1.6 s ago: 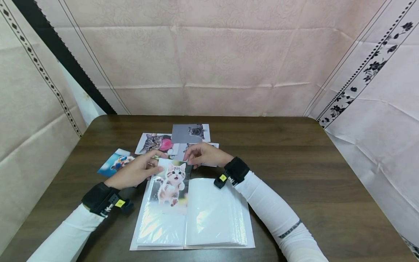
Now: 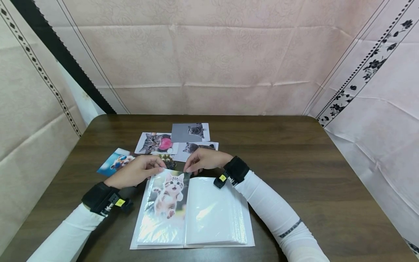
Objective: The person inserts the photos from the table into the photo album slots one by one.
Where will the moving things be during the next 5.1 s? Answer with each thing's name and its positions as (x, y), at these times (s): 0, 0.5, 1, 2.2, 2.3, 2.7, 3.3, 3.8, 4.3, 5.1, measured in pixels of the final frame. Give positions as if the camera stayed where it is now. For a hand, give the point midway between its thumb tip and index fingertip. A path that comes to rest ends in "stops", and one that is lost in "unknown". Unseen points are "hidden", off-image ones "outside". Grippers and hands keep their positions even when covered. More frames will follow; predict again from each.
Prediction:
white kitten photo: (168, 196) (168, 201) (167, 205) (166, 208) stops
left hand: (162, 169) (163, 173) (165, 178) (164, 180) (164, 180) (163, 180) (163, 160) (156, 151) (144, 146) (140, 153)
right hand: (185, 172) (183, 172) (184, 171) (194, 175) (197, 177) (204, 182) (209, 183) (213, 185) stops

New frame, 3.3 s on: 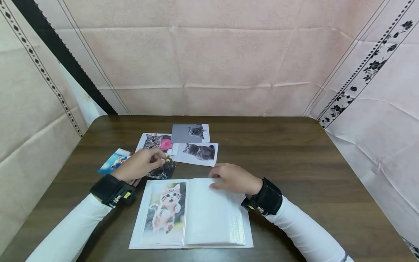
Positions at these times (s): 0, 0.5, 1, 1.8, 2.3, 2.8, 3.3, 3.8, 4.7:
photo of tabby cat with pink heart: (156, 143) (156, 143) (158, 142) (158, 142) (156, 140) (149, 132) (146, 132) (174, 144) (181, 148)
left hand: (163, 161) (156, 152) (144, 147) (140, 154) (142, 146) (132, 133) (128, 129) (155, 137) (161, 140)

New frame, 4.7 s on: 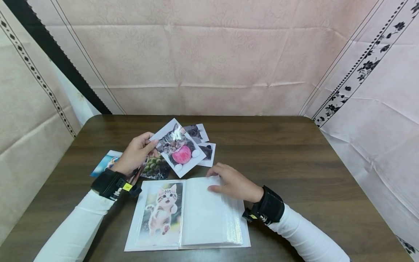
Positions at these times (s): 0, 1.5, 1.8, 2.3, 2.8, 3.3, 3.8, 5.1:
photo of tabby cat with pink heart: (177, 148) (187, 148) (187, 148) (189, 149) (191, 150) (192, 151) (191, 154) (192, 157)
left hand: (157, 140) (168, 145) (167, 145) (169, 146) (170, 147) (171, 149) stops
right hand: (206, 184) (215, 180) (214, 181) (212, 181) (211, 180) (213, 180) (214, 179) (212, 170)

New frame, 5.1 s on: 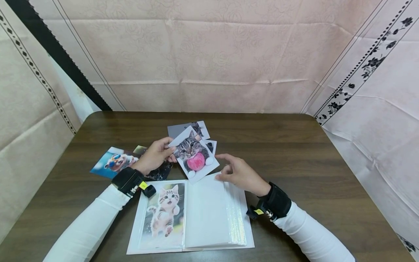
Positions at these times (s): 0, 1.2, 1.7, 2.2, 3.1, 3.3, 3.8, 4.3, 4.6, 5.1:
photo of tabby cat with pink heart: (193, 155) (196, 159) (197, 160) (200, 163) (202, 170) (202, 171) (202, 170) (202, 171) (202, 173) (202, 176)
left hand: (175, 147) (181, 147) (184, 143) (188, 145) (189, 153) (188, 154) (188, 154) (188, 155) stops

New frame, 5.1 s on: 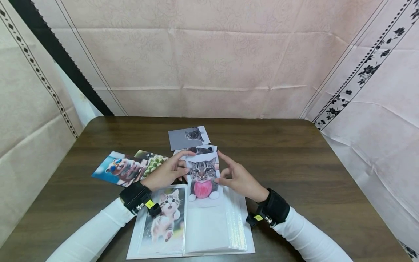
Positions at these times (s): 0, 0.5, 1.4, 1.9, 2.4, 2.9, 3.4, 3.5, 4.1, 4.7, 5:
photo of tabby cat with pink heart: (203, 180) (203, 182) (203, 184) (203, 185) (203, 185) (203, 187) (203, 187) (203, 188) (203, 190) (203, 192) (202, 193)
left hand: (191, 162) (192, 164) (191, 165) (192, 166) (191, 166) (192, 167) (192, 167) (192, 167) (192, 169) stops

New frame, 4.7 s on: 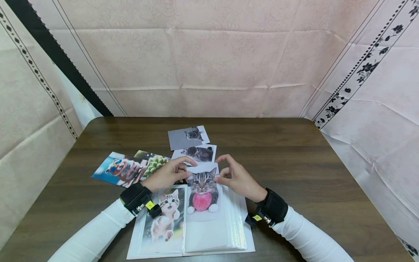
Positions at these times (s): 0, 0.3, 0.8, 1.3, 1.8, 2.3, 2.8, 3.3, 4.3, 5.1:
photo of tabby cat with pink heart: (202, 191) (202, 193) (203, 195) (202, 197) (202, 199) (203, 202) (203, 205) (203, 208) (204, 212) (204, 213)
left hand: (192, 170) (192, 170) (192, 171) (192, 173) (193, 174) (193, 175) (193, 176) (193, 179) (194, 181) (196, 183)
right hand: (214, 171) (214, 171) (214, 173) (214, 174) (214, 174) (215, 175) (214, 177) (215, 178) (212, 179) (211, 176)

